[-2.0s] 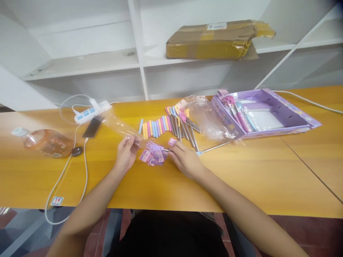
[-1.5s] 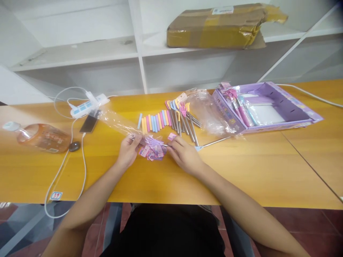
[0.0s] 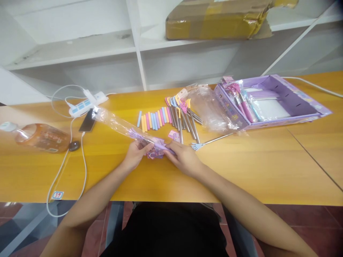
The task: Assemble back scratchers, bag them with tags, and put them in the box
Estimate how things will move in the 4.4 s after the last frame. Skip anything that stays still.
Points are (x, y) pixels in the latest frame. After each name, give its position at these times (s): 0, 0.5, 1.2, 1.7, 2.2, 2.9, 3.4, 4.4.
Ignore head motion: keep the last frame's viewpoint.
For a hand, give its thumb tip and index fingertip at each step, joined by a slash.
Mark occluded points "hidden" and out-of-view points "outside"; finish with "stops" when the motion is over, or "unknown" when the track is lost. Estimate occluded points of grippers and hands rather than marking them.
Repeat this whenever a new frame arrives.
purple back scratcher: (149, 141) (142, 136) (140, 138) (141, 135) (142, 137) (139, 133) (140, 132) (147, 137)
clear plastic bag: (122, 126) (121, 126) (135, 133) (136, 129) (136, 133) (136, 132) (137, 129) (143, 131)
left hand: (154, 144)/(153, 148) (140, 134)/(140, 136) (161, 153)/(161, 155) (162, 155)/(163, 156) (162, 154)/(161, 155) (152, 144)/(153, 145) (155, 147)/(154, 142) (164, 159)/(164, 151)
right hand: (164, 151)/(165, 153) (168, 149)/(161, 145) (161, 155)/(162, 148) (162, 158)/(162, 151) (164, 154)/(161, 148) (160, 161)/(158, 150) (164, 158)/(158, 158) (164, 154)/(164, 144)

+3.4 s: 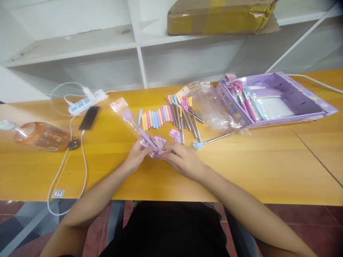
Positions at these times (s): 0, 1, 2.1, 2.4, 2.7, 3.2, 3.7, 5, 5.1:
purple back scratcher: (140, 131) (148, 136) (146, 137) (149, 138) (153, 137) (155, 139) (158, 143) (160, 187) (160, 187)
clear plastic bag: (137, 128) (144, 130) (140, 132) (145, 133) (149, 132) (153, 134) (156, 137) (160, 185) (160, 185)
left hand: (156, 146)/(155, 141) (165, 159)/(165, 150) (162, 154)/(164, 155) (164, 159)/(163, 164) (163, 159)/(162, 164) (160, 158)/(162, 164) (159, 165)/(162, 168) (157, 146)/(155, 146) (156, 146)/(154, 145)
right hand: (165, 157)/(159, 157) (165, 153)/(165, 143) (166, 150)/(174, 160) (164, 153)/(165, 163) (165, 153)/(164, 165) (168, 153)/(171, 161) (164, 155)/(170, 161) (168, 147)/(166, 151) (170, 147)/(164, 143)

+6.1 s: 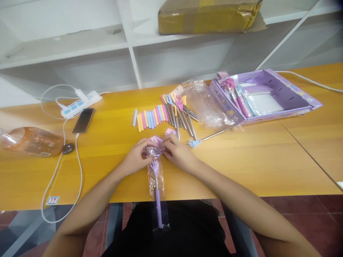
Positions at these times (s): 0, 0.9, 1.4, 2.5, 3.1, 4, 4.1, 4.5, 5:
pink and purple paper tag: hidden (165, 140) (168, 136) (163, 144) (161, 145) (159, 148) (159, 148) (160, 151) (160, 152)
left hand: (153, 156)/(158, 148) (150, 144)/(144, 142) (155, 152)/(156, 146) (148, 152)/(160, 143) (148, 152)/(160, 140) stops
right hand: (164, 151)/(161, 149) (168, 138)/(168, 136) (173, 136)/(174, 131) (166, 144)/(162, 140) (166, 144)/(161, 141) (166, 147)/(158, 142) (167, 147)/(158, 142) (168, 149)/(159, 147) (167, 149)/(161, 149)

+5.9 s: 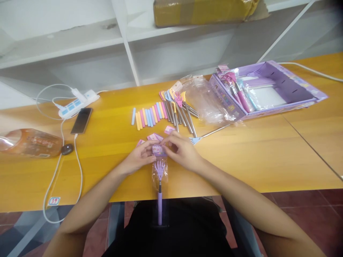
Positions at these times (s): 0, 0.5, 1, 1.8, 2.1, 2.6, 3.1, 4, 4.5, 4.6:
purple back scratcher: (160, 192) (159, 192) (158, 193) (159, 193) (158, 193) (159, 193) (160, 195) (156, 197) (159, 174) (159, 173)
clear plastic bag: (160, 188) (159, 189) (158, 189) (159, 190) (158, 190) (159, 190) (160, 190) (156, 192) (156, 170) (156, 169)
pink and purple paper tag: (159, 150) (159, 151) (158, 152) (158, 151) (157, 152) (157, 153) (160, 153) (157, 154) (130, 137) (133, 138)
left hand: (157, 158)/(160, 143) (157, 158)/(160, 145) (154, 149)/(158, 151) (159, 156)/(158, 152) (158, 158)/(158, 152) (158, 160)/(158, 152) (160, 160)/(159, 154) (162, 170)/(161, 151) (141, 143)/(132, 131) (141, 145)/(133, 131)
right hand: (164, 146)/(161, 146) (168, 154)/(161, 152) (165, 147)/(164, 150) (159, 155)/(164, 154) (161, 156)/(164, 155) (163, 158)/(163, 157) (161, 158)/(164, 155) (168, 154)/(161, 152) (158, 176)/(162, 172) (159, 180)/(162, 175)

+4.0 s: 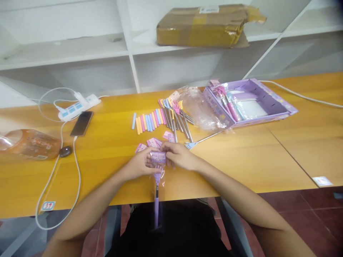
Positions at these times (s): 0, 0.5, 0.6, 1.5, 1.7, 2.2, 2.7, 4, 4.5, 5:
purple back scratcher: (157, 197) (160, 174) (161, 173) (234, 106) (233, 105) stops
clear plastic bag: (157, 193) (158, 170) (158, 169) (233, 103) (231, 104) stops
pink and purple paper tag: (158, 157) (134, 139) (136, 140) hidden hidden hidden hidden hidden hidden hidden
light blue handle sleeve: (134, 121) (134, 121) (134, 121) (134, 121) (134, 121) (134, 121) (134, 121) (134, 121) (130, 120) (139, 131)
metal back scratcher with blue claw: (204, 139) (204, 139) (204, 139) (204, 139) (204, 139) (204, 139) (204, 139) (214, 139) (223, 134) (284, 126)
left hand: (163, 171)/(161, 154) (143, 145)/(135, 134) (144, 147)/(136, 134) (155, 157)/(157, 156) (155, 162)/(157, 162) (155, 161)/(157, 164) (155, 161)/(157, 164) (130, 123)/(129, 119) (132, 124)/(129, 119) (136, 135)/(139, 137)
right hand: (167, 157)/(161, 155) (159, 176)/(162, 174) (160, 181)/(162, 177) (239, 101)/(238, 101) (236, 105)/(242, 99) (235, 109)/(235, 108) (237, 107)/(239, 104) (206, 134)/(199, 133) (203, 133)/(199, 129) (233, 115)/(220, 121)

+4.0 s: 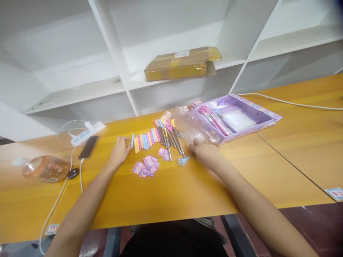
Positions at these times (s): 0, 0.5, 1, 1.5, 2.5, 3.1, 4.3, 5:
light blue handle sleeve: (132, 141) (131, 140) (136, 150) (152, 167) (150, 163) (151, 165) (136, 170) (138, 173)
metal back scratcher with blue claw: (192, 155) (197, 150) (209, 144) (159, 153) (153, 153) (152, 154) (131, 164) (133, 165)
left hand: (129, 144)/(129, 140) (132, 144)/(130, 140) (134, 154)/(136, 156) (149, 170)/(154, 168) (147, 168)/(152, 164) (148, 169)/(154, 165) (130, 166)/(131, 163) (132, 170)/(134, 167)
right hand: (198, 149)/(193, 149) (195, 148)/(191, 145) (211, 132)/(204, 137) (185, 141)/(180, 150) (184, 145)/(179, 152) (182, 146)/(178, 155) (157, 157)/(152, 167) (156, 162)/(148, 171)

